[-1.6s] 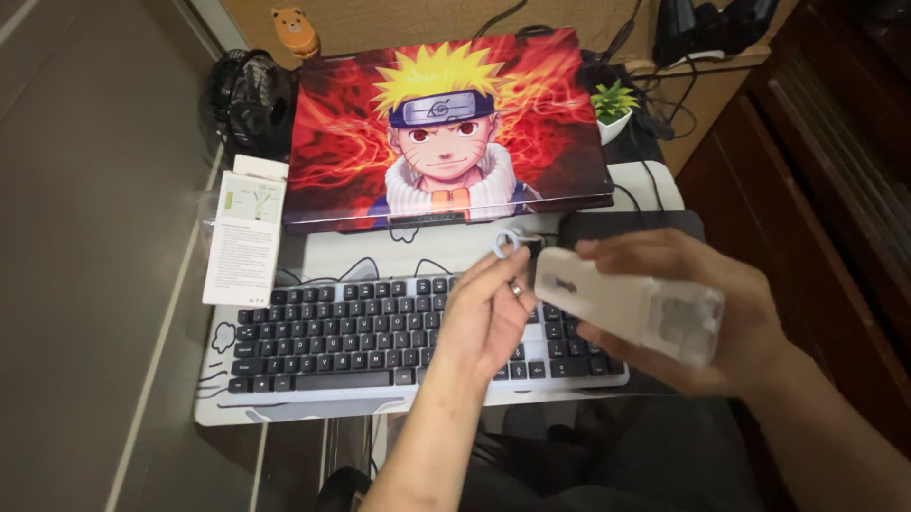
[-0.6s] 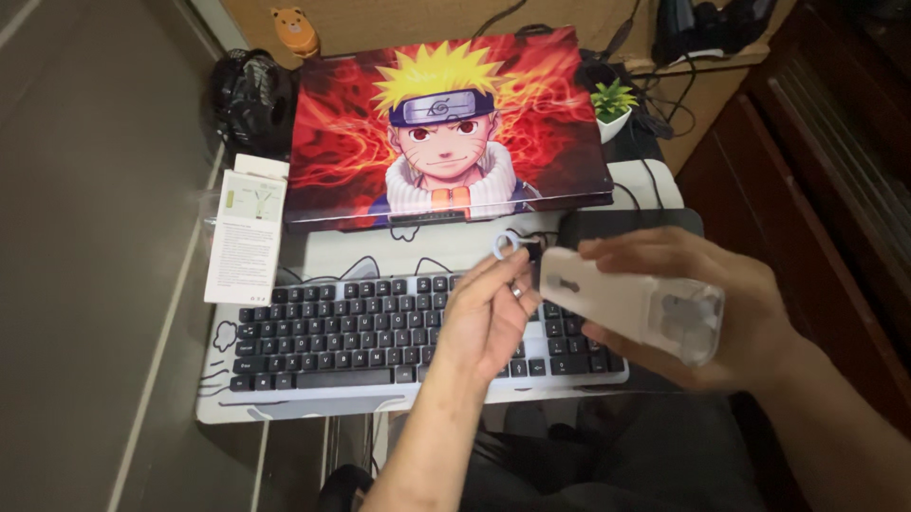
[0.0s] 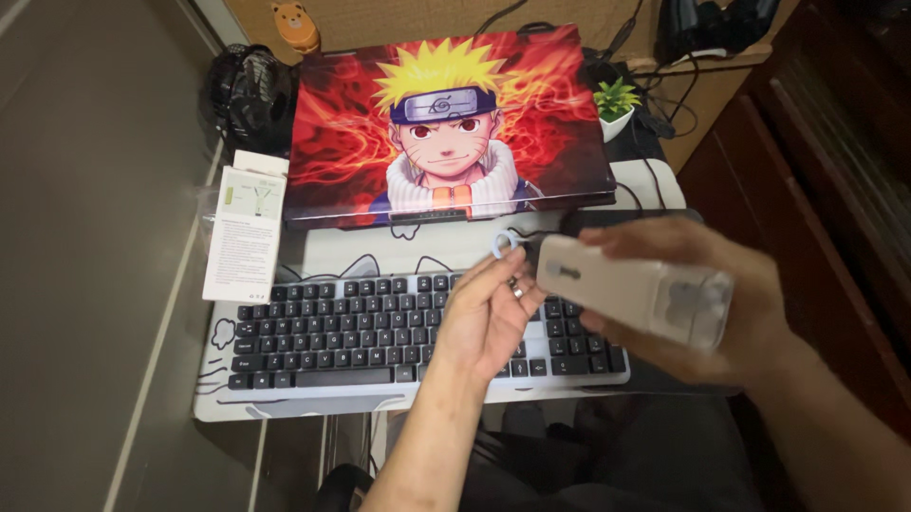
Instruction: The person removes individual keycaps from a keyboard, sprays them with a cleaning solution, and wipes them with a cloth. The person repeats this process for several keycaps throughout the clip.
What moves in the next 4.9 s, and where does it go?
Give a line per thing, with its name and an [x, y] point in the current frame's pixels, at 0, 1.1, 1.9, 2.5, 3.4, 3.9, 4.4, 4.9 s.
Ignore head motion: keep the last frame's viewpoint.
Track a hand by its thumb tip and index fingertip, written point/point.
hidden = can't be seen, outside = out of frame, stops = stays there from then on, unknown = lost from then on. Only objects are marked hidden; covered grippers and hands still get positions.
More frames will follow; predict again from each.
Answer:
white cleaning brush with clear cap: [632, 292] [629, 310] [641, 272] [632, 279] [633, 294] [603, 134] [548, 119] [532, 122]
light blue ring keycap puller: [508, 245] [509, 247] [511, 251] [513, 253] [518, 257] [501, 252] [493, 230] [517, 229]
left hand: [509, 256]/[518, 251] [511, 256]/[518, 255] [513, 262]/[521, 262] [517, 262]/[525, 260] [524, 270]/[529, 266] [511, 267]/[515, 257] [514, 250]/[518, 236] [533, 257]/[526, 245]
right hand: [592, 327]/[607, 259] [590, 346]/[603, 270] [599, 305]/[618, 244] [588, 312]/[610, 236] [605, 336]/[610, 270] [606, 186]/[616, 110] [556, 156]/[570, 102] [543, 156]/[542, 96]

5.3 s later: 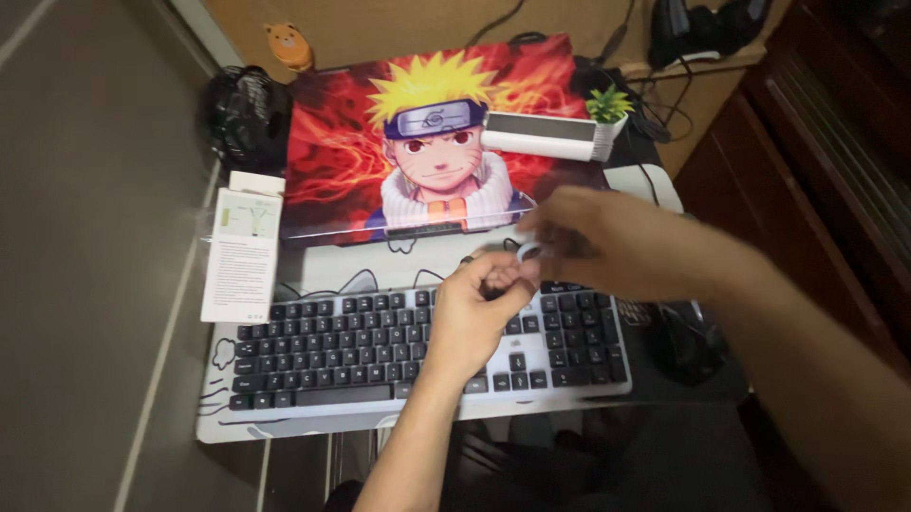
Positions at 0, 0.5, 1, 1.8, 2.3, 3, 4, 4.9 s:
light blue ring keycap puller: [528, 252] [539, 256] [539, 262] [595, 267] hidden hidden hidden hidden
black keycap: hidden hidden [520, 292] [521, 278] [531, 284] [525, 287] [526, 310] [528, 313]
left hand: [531, 286]/[526, 268] [539, 294]/[533, 277] [534, 287]/[527, 273] [528, 294]/[517, 275] [535, 305]/[526, 274] [520, 299]/[523, 276] [522, 310]/[505, 282] [522, 310]/[505, 284]
right hand: [534, 270]/[530, 229] [541, 264]/[545, 251] [547, 264]/[545, 264] [611, 235]/[574, 248] [547, 299]/[550, 278] [538, 309]/[531, 278] [533, 317]/[528, 308] [538, 321]/[531, 304]

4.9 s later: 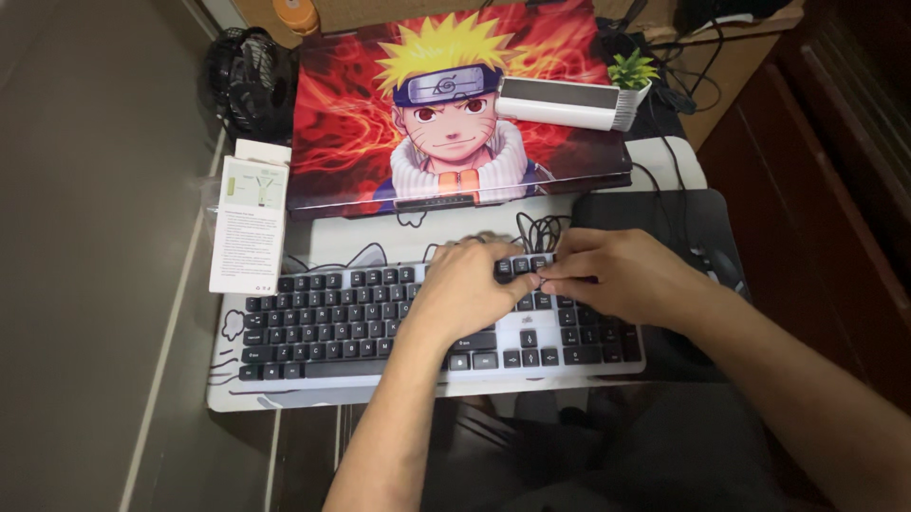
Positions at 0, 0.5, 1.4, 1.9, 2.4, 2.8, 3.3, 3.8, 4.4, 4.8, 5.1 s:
light blue ring keycap puller: hidden hidden hidden hidden hidden hidden hidden hidden [564, 274] [555, 286] [548, 287]
left hand: [535, 280]/[518, 254] [538, 279]/[513, 256] [533, 286]/[509, 261] [533, 286]/[509, 257] [533, 285]/[511, 259] [532, 283]/[514, 246] [536, 319]/[537, 292] [541, 316]/[533, 293] [541, 318]/[535, 297] [539, 314]/[535, 294] [539, 311]/[534, 287]
right hand: [551, 292]/[544, 275] [553, 283]/[552, 252] [548, 285]/[573, 254] [547, 285]/[568, 254] [548, 284]/[568, 253] [548, 269]/[566, 244] [581, 269]/[563, 253] [554, 276]/[544, 244] [560, 285]/[550, 258] [561, 297]/[554, 281] [554, 302]/[551, 285]

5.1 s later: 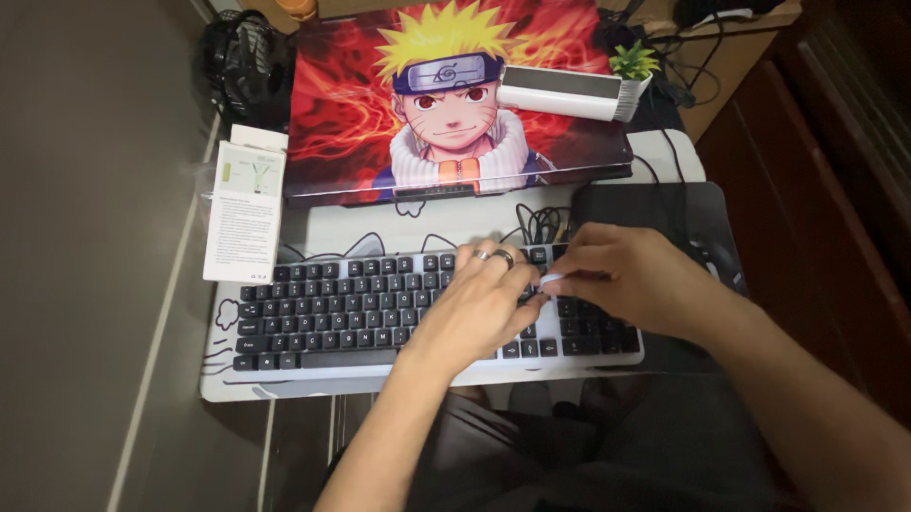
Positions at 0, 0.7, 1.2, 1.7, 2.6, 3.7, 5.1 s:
white cleaning brush with clear cap: [567, 94] [567, 94] [567, 94] [567, 94] [567, 94] [567, 94] [649, 189]
light blue ring keycap puller: [549, 280] [541, 287] [543, 277] [538, 283] [539, 268] [529, 258] [519, 229]
black keycap: [541, 294] [541, 294] [541, 294] [541, 294] [542, 280] [505, 275] [501, 256]
left hand: [539, 305]/[535, 280] [537, 308]/[532, 278] [547, 334]/[525, 228] [541, 325]/[519, 240] [542, 325]/[523, 240] [530, 282]/[518, 259] [521, 254]/[504, 234]
right hand: [556, 295]/[553, 279] [541, 302]/[554, 290] [540, 290]/[544, 266] [558, 295]/[552, 279] [579, 280]/[553, 261] [601, 212]/[594, 214] [599, 253]/[627, 182]

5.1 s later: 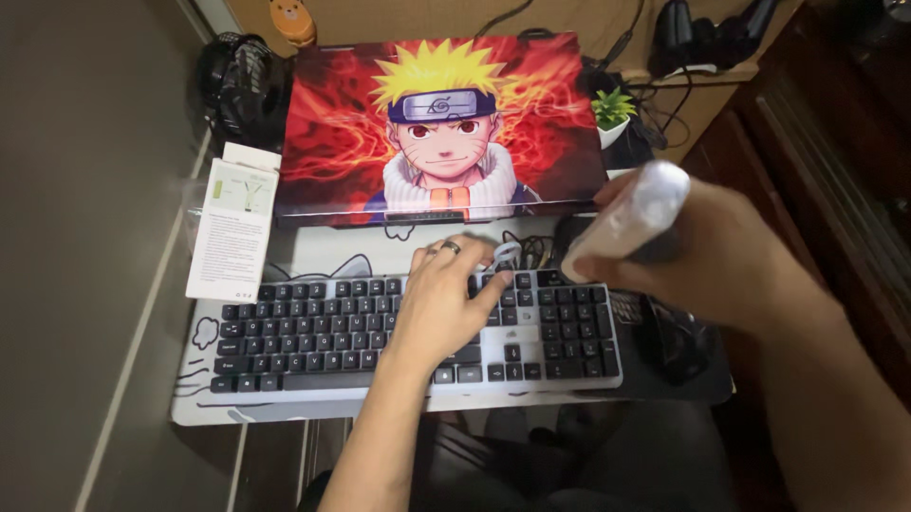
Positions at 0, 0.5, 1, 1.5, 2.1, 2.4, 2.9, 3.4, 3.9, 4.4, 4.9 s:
white cleaning brush with clear cap: [626, 222] [554, 318] [584, 297] [568, 306] [575, 281] [558, 304] [567, 328] [555, 331] [566, 333] [577, 368] [572, 278]
right hand: [580, 279]/[606, 214] [541, 352]/[540, 289] [557, 338]/[568, 264] [552, 343]/[552, 278] [550, 328]/[557, 258] [538, 338]/[542, 269] [555, 369]/[547, 295] [544, 364]/[538, 292] [551, 362]/[547, 290] [570, 410]/[552, 334] [550, 323]/[559, 252]

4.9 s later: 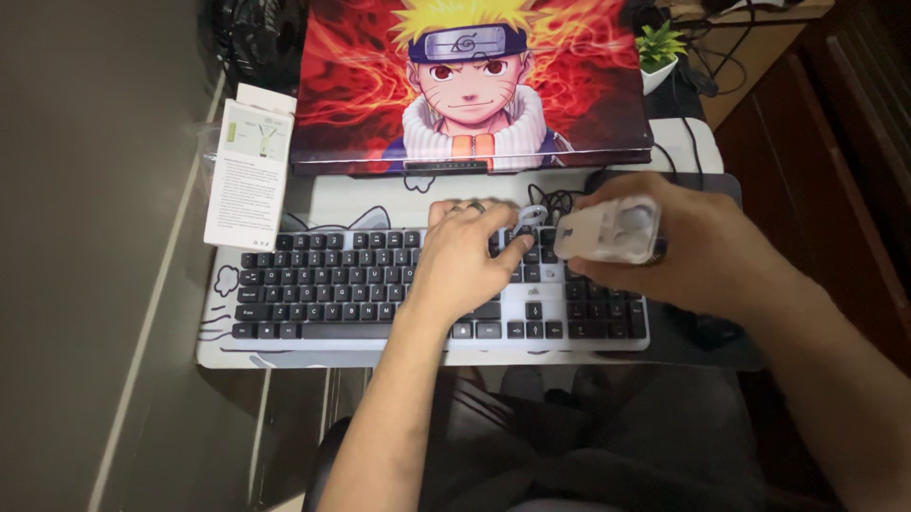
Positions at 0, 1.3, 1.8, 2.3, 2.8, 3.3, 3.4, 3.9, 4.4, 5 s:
white cleaning brush with clear cap: [606, 232] [590, 264] [601, 280] [591, 261] [679, 253] [691, 239] [677, 230] [595, 290] [600, 299] [691, 270]
light blue ring keycap puller: [531, 215] [531, 215] [531, 216] [531, 213] [527, 194] [547, 205] [539, 206] [509, 208] [496, 206] [538, 209]
black keycap: [522, 232] [523, 232] [525, 233] [515, 233] [535, 219] [561, 235] [560, 232] [539, 231] [527, 217] [567, 218]
left hand: [530, 244]/[516, 226] [530, 243]/[514, 227] [530, 244]/[515, 228] [529, 238]/[516, 220] [534, 227]/[531, 219] [555, 235]/[561, 220] [550, 233]/[559, 219] [519, 231]/[525, 216] [508, 221]/[517, 217] [546, 223]/[548, 220]
right hand: [580, 280]/[594, 203] [565, 307]/[574, 233] [582, 326]/[579, 249] [569, 308]/[570, 234] [635, 292]/[667, 215] [641, 279]/[689, 200] [630, 274]/[676, 191] [579, 332]/[573, 259] [585, 343]/[580, 265] [638, 305]/[676, 220]

